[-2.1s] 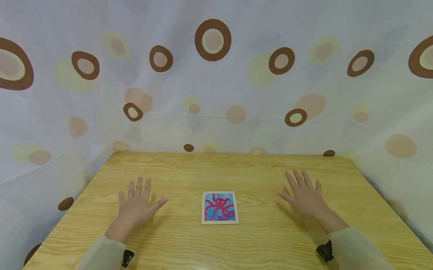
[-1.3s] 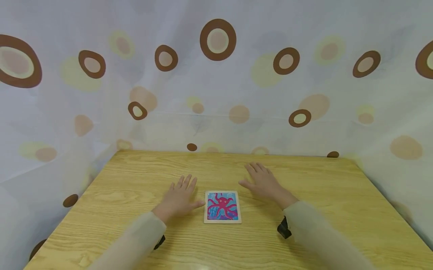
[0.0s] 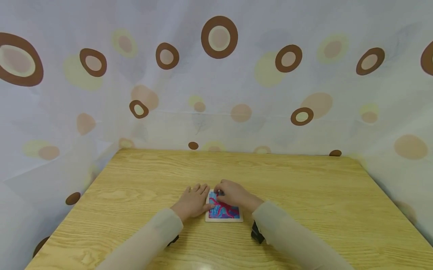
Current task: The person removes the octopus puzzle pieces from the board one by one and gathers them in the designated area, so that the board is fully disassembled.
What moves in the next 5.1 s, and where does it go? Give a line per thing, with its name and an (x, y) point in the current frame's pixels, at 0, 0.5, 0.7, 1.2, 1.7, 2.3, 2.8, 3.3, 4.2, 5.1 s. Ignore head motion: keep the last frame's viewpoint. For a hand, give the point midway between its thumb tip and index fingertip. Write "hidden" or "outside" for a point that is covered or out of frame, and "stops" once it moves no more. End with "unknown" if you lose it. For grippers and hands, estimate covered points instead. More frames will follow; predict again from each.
light blue corner puzzle piece with small red mark: (214, 196) (214, 195) (214, 194) (214, 193) (242, 175) (258, 182) stops
right hand: (221, 194) (221, 190) (222, 190) (222, 189) (249, 172) (264, 177) (264, 178) (243, 174) (230, 193) (224, 194)

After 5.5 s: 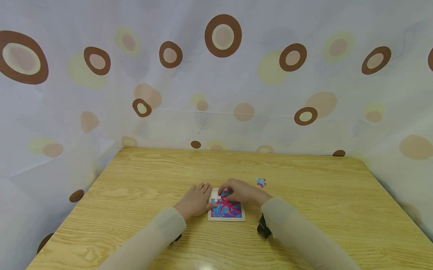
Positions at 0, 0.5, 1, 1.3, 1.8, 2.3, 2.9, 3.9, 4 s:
blue edge puzzle piece with red tips: (225, 194) (225, 193) (226, 192) (225, 194) (226, 192) (259, 172) (302, 182) (304, 184) (304, 184)
right hand: (227, 195) (227, 193) (228, 191) (230, 195) (232, 194) (266, 168) (306, 177) (303, 173) (299, 170)

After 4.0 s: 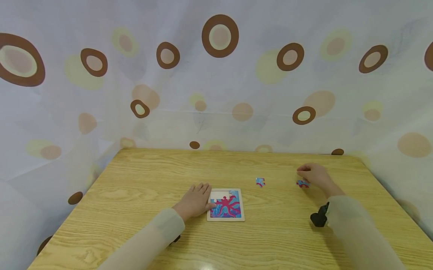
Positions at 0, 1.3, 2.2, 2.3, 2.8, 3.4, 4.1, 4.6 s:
light blue corner puzzle piece with red tentacle: (234, 195) (235, 195) (236, 193) (236, 193) (236, 193) (313, 172) (348, 188) (348, 188)
right hand: (298, 170) (235, 196) (240, 188) (240, 188) (242, 185) (314, 165) (350, 182) (355, 181)

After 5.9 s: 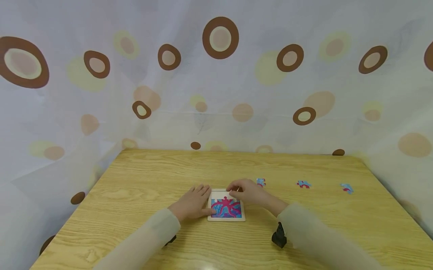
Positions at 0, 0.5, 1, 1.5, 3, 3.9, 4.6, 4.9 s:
blue edge puzzle piece with red arc: (216, 204) (216, 204) (217, 204) (217, 204) (248, 204) (272, 219) stops
right hand: (233, 190) (224, 200) (224, 200) (225, 198) (254, 199) (274, 211) (245, 196) (234, 197)

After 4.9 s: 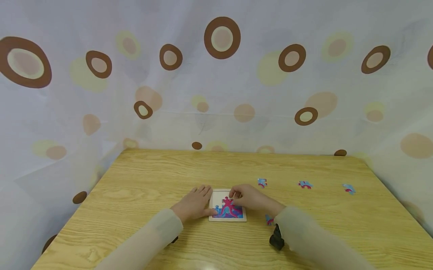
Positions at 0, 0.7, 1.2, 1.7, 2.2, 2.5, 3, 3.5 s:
red octopus body puzzle piece: (227, 203) (227, 203) (228, 202) (233, 199) (285, 200) (311, 215) (322, 222) (322, 223)
right hand: (235, 198) (235, 199) (234, 196) (240, 192) (290, 195) (315, 208) (324, 216) (320, 209)

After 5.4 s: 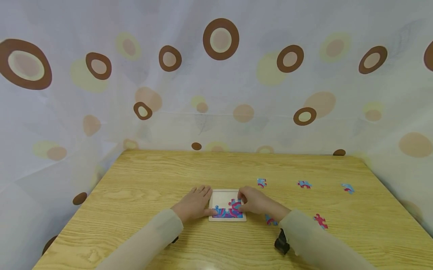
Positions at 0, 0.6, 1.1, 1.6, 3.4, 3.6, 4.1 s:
blue and purple puzzle piece with red stripes: (236, 204) (236, 204) (237, 203) (265, 192) (369, 226) stops
right hand: (243, 201) (242, 202) (242, 202) (271, 187) (343, 198) (319, 190) (256, 193)

